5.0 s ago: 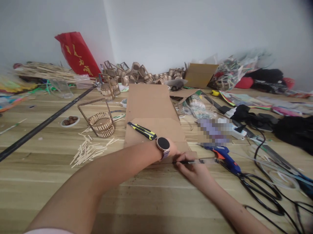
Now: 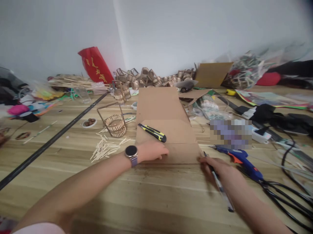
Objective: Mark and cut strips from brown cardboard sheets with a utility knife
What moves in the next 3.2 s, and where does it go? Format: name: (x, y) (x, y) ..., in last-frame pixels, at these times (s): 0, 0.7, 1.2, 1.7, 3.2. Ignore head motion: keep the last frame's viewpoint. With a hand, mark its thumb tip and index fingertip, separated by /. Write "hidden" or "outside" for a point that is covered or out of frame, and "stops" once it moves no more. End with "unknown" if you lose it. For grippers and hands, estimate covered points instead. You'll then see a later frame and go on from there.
black and clear pen: (218, 182) (219, 183) (221, 183) (200, 180) (153, 172)
narrow brown cardboard strip: (177, 159) (171, 159) stops
left hand: (160, 158)/(165, 155) (139, 160)/(150, 160) (140, 157)/(164, 159) (139, 156)/(166, 160) (139, 158)/(164, 162)
right hand: (208, 170)/(198, 164) (204, 165)/(198, 160) (210, 171)/(199, 161) (180, 168)/(172, 163) (139, 166)/(136, 168)

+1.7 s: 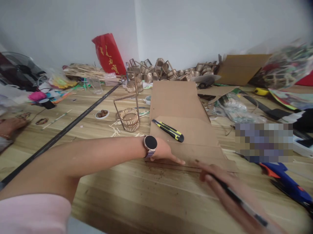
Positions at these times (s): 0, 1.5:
black and clear pen: (232, 194) (170, 174)
right hand: (205, 175)/(194, 167) (154, 166)/(151, 166)

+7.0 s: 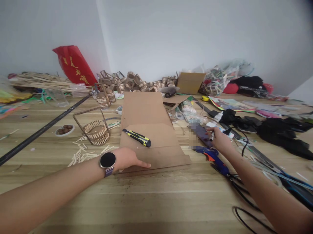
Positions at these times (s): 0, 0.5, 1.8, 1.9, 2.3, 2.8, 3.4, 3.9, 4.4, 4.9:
black and clear pen: (205, 128) (171, 132) (175, 137) stops
yellow and black utility knife: (137, 137) (137, 137) (174, 153) (177, 154) (191, 158) (187, 170) (187, 164) (184, 168) (181, 172) (184, 171)
small brown cardboard sheet: (150, 144) (150, 144) (145, 145) (146, 146) (149, 146) (151, 153) (149, 155) (148, 151) stops
left hand: (128, 161)/(148, 167) (128, 170)/(137, 160) (140, 174)/(149, 167) (140, 174)/(148, 167) (121, 172)/(122, 168) (122, 181)/(125, 178) (156, 201)/(155, 169) (151, 189)/(153, 165) stops
right hand: (209, 135)/(205, 131) (179, 136)/(178, 137) (173, 149)/(172, 157) (173, 148)/(173, 153) (183, 152)/(187, 160) (177, 162)/(182, 172) (180, 156)/(185, 164) (178, 162)/(180, 163) (175, 166)/(175, 164) (178, 165)/(173, 162)

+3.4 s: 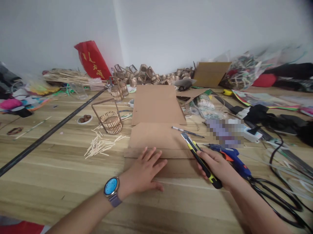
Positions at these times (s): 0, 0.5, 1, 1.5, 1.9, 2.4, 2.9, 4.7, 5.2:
yellow and black utility knife: (201, 160) (197, 163) (193, 166) (197, 167) (195, 167) (197, 171) (167, 164) (164, 169) (162, 167)
left hand: (164, 191)/(165, 161) (160, 179)/(163, 158) (160, 178)/(163, 157) (160, 178)/(163, 158) (159, 171)/(162, 157) (154, 161)/(161, 157) (154, 160)/(160, 152) (158, 158)/(162, 148) (157, 156)/(161, 149)
right hand: (193, 151)/(198, 160) (190, 157)/(192, 158) (187, 160)/(186, 158) (190, 159)/(184, 156) (186, 158)/(184, 161) (189, 163)/(186, 164) (167, 167)/(161, 162) (166, 173)/(160, 167) (166, 173)/(159, 165)

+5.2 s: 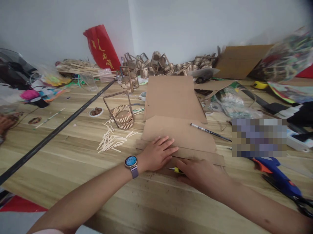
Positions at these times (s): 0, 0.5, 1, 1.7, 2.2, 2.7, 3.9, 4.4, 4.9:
yellow and black utility knife: (179, 170) (175, 165) (174, 166) (172, 166) (170, 166) (169, 166) (176, 169) (167, 164) (170, 166)
small brown cardboard sheet: (177, 144) (177, 144) (177, 144) (177, 144) (177, 144) (177, 144) (175, 141) (172, 140) (172, 140)
narrow brown cardboard strip: (180, 153) (180, 153) (180, 153) (180, 153) (180, 153) (180, 153) (177, 150) (173, 148) (173, 148)
right hand: (182, 177)/(175, 168) (176, 166)/(173, 162) (176, 169)/(170, 162) (178, 169)/(175, 167) unknown

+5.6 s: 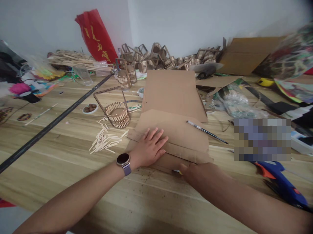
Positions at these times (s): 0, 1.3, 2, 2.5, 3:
yellow and black utility knife: (179, 172) (202, 180) hidden hidden (234, 182)
right hand: (191, 173)/(186, 173) (222, 180)/(205, 176) unknown

